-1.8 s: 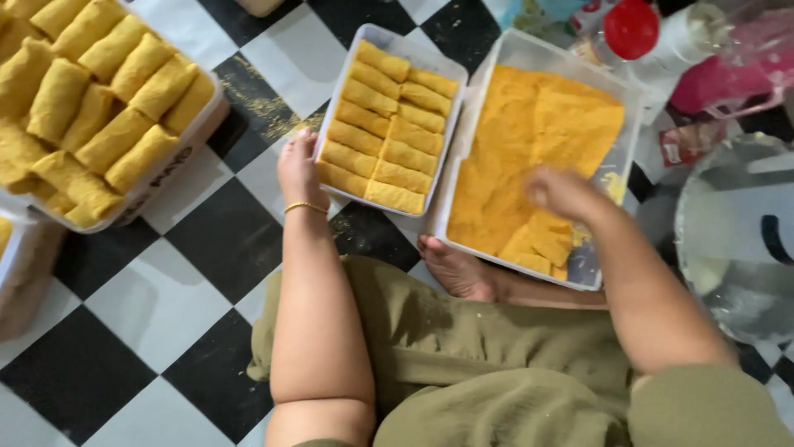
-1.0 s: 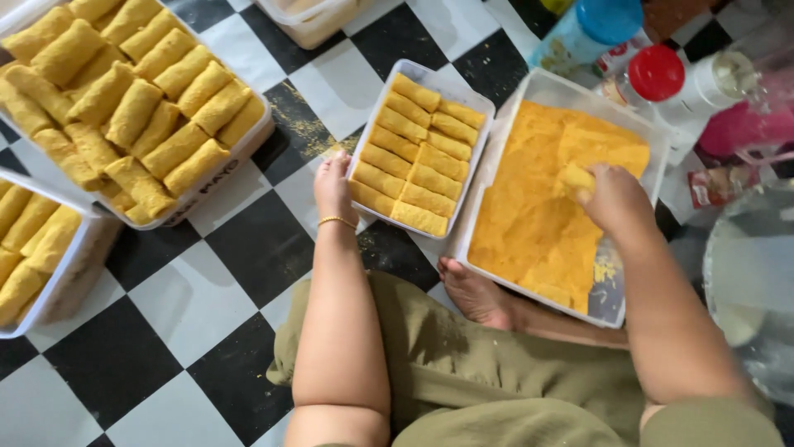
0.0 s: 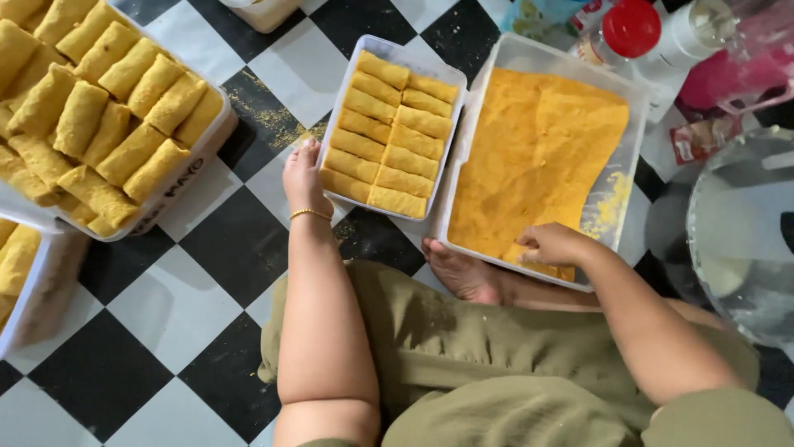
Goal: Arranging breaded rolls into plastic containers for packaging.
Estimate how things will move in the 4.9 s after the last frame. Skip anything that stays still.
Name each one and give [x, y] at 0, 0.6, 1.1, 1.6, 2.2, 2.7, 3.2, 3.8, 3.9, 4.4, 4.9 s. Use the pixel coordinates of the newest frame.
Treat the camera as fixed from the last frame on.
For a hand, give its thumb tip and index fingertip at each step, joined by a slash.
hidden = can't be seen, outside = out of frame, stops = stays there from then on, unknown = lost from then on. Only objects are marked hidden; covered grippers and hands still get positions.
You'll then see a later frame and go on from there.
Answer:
yellow breaded roll: [536, 255] [541, 242] [495, 98] [424, 101] [427, 107] stops
yellow breaded roll: hidden hidden hidden hidden hidden hidden [512, 202] [532, 180] [551, 170] [557, 136] [509, 104]
right hand: [522, 257]/[521, 243] [540, 249]/[521, 244] [493, 119]/[495, 86] [430, 109]/[426, 90] [547, 120]/[557, 105] [478, 123]/[482, 108] [507, 221]/[502, 197] [534, 188]/[534, 170] [565, 161]/[551, 156] [548, 143]/[568, 117] [528, 65]/[474, 79]

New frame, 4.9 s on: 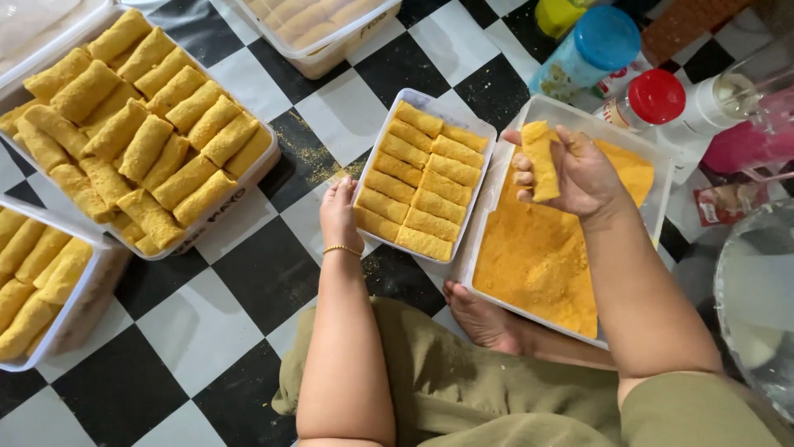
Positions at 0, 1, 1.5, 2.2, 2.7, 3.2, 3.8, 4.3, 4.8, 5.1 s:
yellow breaded roll: [541, 160] [458, 132] [457, 135] [473, 140] stops
right hand: [561, 128]/[509, 136] [456, 142]/[455, 121] [463, 139]/[464, 123] [554, 199]/[553, 201] [524, 178]/[531, 177] [572, 198]/[583, 195] [625, 211]/[608, 196] [621, 202]/[643, 176] [644, 217]/[628, 161] [584, 201]/[591, 200]

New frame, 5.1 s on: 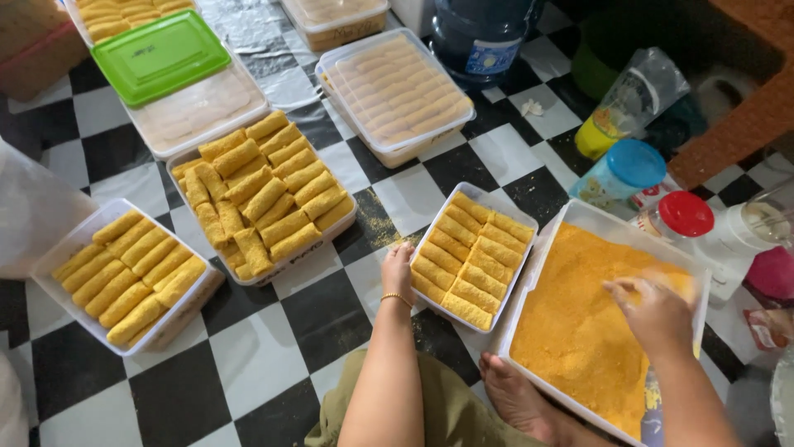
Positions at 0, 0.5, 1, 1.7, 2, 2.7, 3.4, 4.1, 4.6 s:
translucent plastic lid: [395, 88] [395, 88] [389, 111] [384, 127] [381, 130] [563, 186] [628, 289] [599, 268] [599, 268]
left hand: [407, 243]/[413, 246] [421, 236]/[418, 236] [411, 230]/[411, 231] [407, 232]/[407, 231] [406, 234]/[404, 232] [401, 239]/[401, 238] [395, 236]/[396, 234] stops
right hand: [606, 286]/[615, 289] [452, 186]/[453, 177] [389, 154]/[394, 149] [415, 214]/[423, 207] [402, 204]/[405, 197] [613, 267]/[621, 279] [747, 387]/[747, 384] [416, 204]/[405, 184] [430, 203]/[414, 187]

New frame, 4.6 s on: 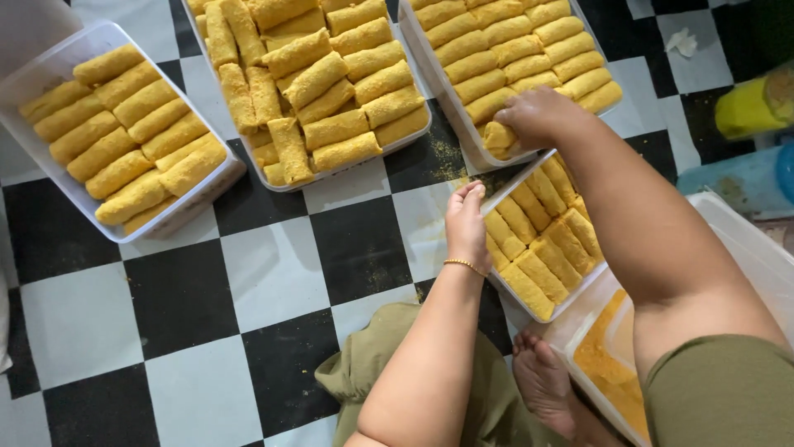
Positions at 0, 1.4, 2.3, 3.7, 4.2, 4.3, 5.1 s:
yellow breaded roll: [500, 139] [498, 249] [510, 243] stops
yellow breaded roll: [501, 124] [509, 234] [520, 228] stops
yellow breaded roll: [558, 128] [558, 128] [542, 125] [527, 217] hidden hidden hidden
yellow breaded roll: [533, 84] [533, 84] [533, 107] [539, 205] hidden hidden hidden
yellow breaded roll: [490, 104] [490, 104] [490, 104] [490, 104] [490, 104] [490, 104] [568, 128]
yellow breaded roll: [527, 67] [527, 67] [527, 67] [527, 67] [527, 67] [533, 66] [604, 110]
left hand: [478, 189]/[477, 185] [484, 214]/[477, 209] [503, 209]/[489, 201] [518, 209]/[519, 183] [528, 219]/[523, 204] stops
right hand: [518, 152]/[503, 125] [502, 245]/[508, 221] [549, 112]/[536, 109] [521, 225]/[526, 206] [539, 107]/[529, 83] [538, 107]/[541, 84] [562, 126]/[586, 96]

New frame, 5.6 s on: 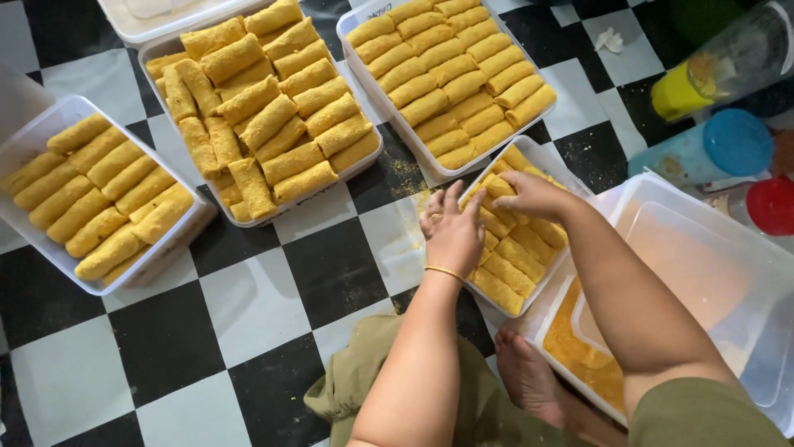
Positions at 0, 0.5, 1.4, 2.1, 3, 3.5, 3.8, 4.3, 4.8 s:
yellow breaded roll: [412, 91] [412, 91] [414, 87] [515, 144] [520, 172] hidden hidden hidden hidden
yellow breaded roll: [424, 107] [424, 107] [418, 104] [440, 129] [440, 129] [493, 117] [519, 164] stops
left hand: [482, 224]/[484, 195] [451, 197]/[446, 184] [439, 191]/[437, 182] [428, 192]/[426, 185] stops
right hand: [491, 206]/[491, 189] [500, 201]/[501, 175] [425, 109]/[412, 91] [506, 149]/[520, 127] [502, 158]/[501, 151] [497, 136]/[500, 105] [522, 177]/[524, 156] [521, 179]/[523, 151] [492, 196]/[512, 156]

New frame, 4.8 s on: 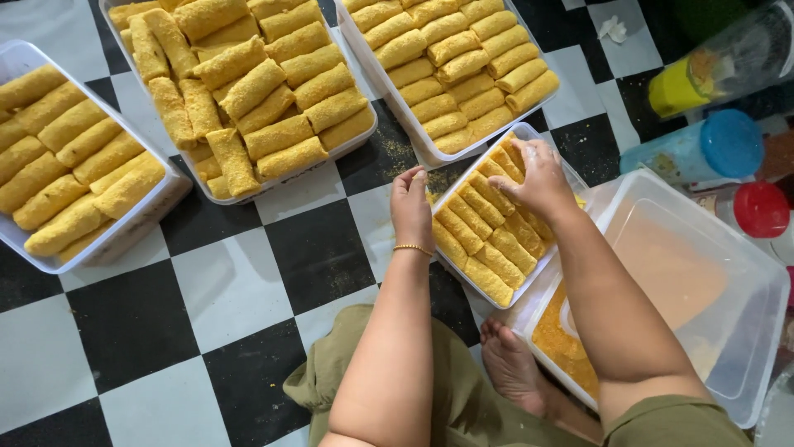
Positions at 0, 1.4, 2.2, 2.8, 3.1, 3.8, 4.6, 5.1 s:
yellow breaded roll: [517, 151] hidden hidden hidden [535, 150] stops
yellow breaded roll: [463, 68] [463, 68] [536, 128] [544, 170] [560, 186] [553, 190] [563, 187] [552, 193]
left hand: [422, 175]/[423, 169] [423, 176]/[423, 170] [430, 179]/[430, 171] [426, 177]/[428, 172] [427, 176]/[429, 170] [428, 180]/[430, 174] [547, 238]/[546, 203] [545, 235]/[544, 209]
right hand: [491, 183]/[513, 142] [444, 105]/[428, 76] [529, 132]/[534, 95] [525, 151]/[534, 145] [559, 181]/[556, 177] [538, 205]/[551, 192] [552, 204]/[552, 195] [550, 204]/[557, 188]

